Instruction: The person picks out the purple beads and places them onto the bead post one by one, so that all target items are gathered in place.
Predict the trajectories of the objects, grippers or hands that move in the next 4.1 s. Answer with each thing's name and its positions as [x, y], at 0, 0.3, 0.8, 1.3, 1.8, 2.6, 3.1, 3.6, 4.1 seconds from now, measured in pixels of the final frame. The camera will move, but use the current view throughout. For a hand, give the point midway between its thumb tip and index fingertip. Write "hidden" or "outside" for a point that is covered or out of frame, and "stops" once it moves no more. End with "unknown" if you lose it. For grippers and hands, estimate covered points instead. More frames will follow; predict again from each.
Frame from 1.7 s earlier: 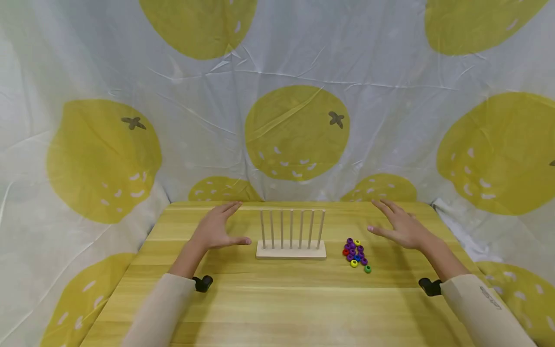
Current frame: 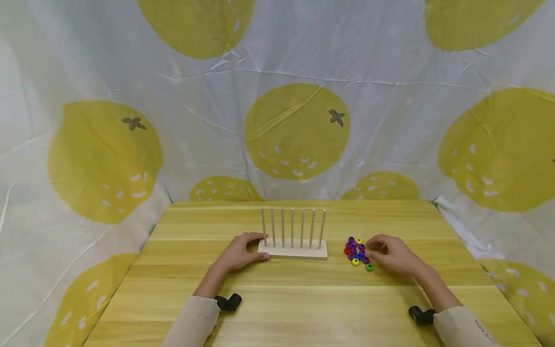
purple bead: [366, 260] [364, 260] [364, 260] [364, 259] [368, 255] [365, 241] [356, 228] [343, 217] [321, 207]
right hand: [361, 251] [360, 259] [361, 260] [361, 261] [361, 257] [360, 243] [351, 232] [337, 221] [316, 211]

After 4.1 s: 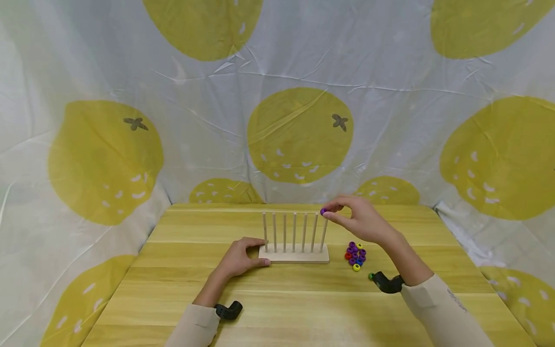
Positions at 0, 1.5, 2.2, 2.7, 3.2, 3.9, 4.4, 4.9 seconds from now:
purple bead: [323, 211] [274, 208] [266, 209] [264, 210] [264, 213] [267, 250] stops
right hand: [318, 215] [267, 212] [260, 214] [257, 214] [257, 217] [263, 213] [290, 210] [326, 209]

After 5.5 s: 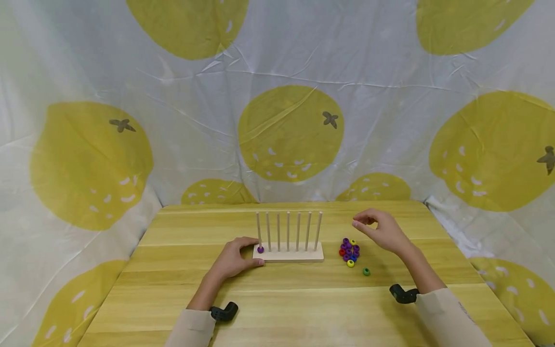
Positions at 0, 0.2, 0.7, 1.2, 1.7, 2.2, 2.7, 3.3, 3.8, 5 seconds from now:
purple bead: [356, 249] [356, 249] [356, 249] [356, 249] [356, 249] [356, 249] [357, 248] [359, 244] [357, 226] [320, 202]
right hand: [348, 223] [354, 228] [356, 240] [356, 247] [354, 250] [352, 251] [353, 251] [354, 247] [352, 230] [314, 207]

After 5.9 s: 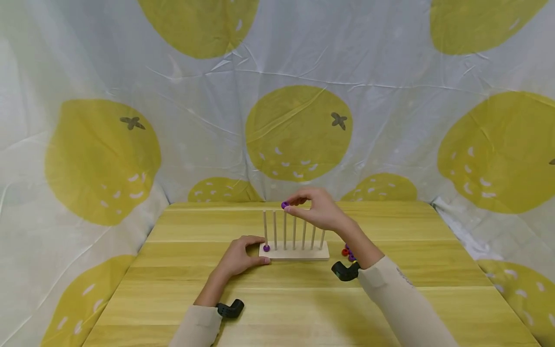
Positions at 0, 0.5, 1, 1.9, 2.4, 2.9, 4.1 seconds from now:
purple bead: [284, 205] [273, 207] [266, 211] [264, 212] [268, 247] stops
right hand: [279, 209] [268, 211] [260, 215] [258, 216] [261, 215] [270, 211] [323, 212]

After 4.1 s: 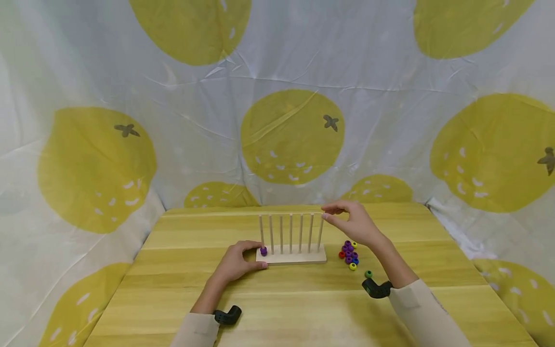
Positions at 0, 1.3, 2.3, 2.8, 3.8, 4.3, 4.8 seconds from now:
purple bead: [355, 254] [355, 254] [354, 253] [355, 252] [355, 247] [350, 229] [333, 212]
right hand: [317, 213] [349, 237] [352, 254] [350, 256] [351, 249] [345, 233] [329, 216]

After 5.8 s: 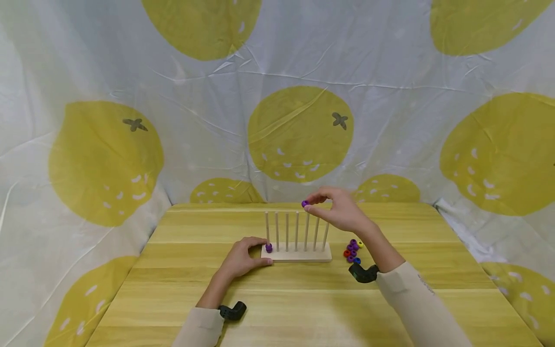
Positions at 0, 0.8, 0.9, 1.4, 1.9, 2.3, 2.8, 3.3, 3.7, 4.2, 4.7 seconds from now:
purple bead: [305, 203] [282, 209] [280, 208] [271, 209] [267, 211] [268, 236] [268, 243] stops
right hand: [300, 208] [276, 213] [273, 212] [264, 212] [260, 214] [261, 214] [264, 213] [280, 211] [300, 209] [329, 212] [344, 221]

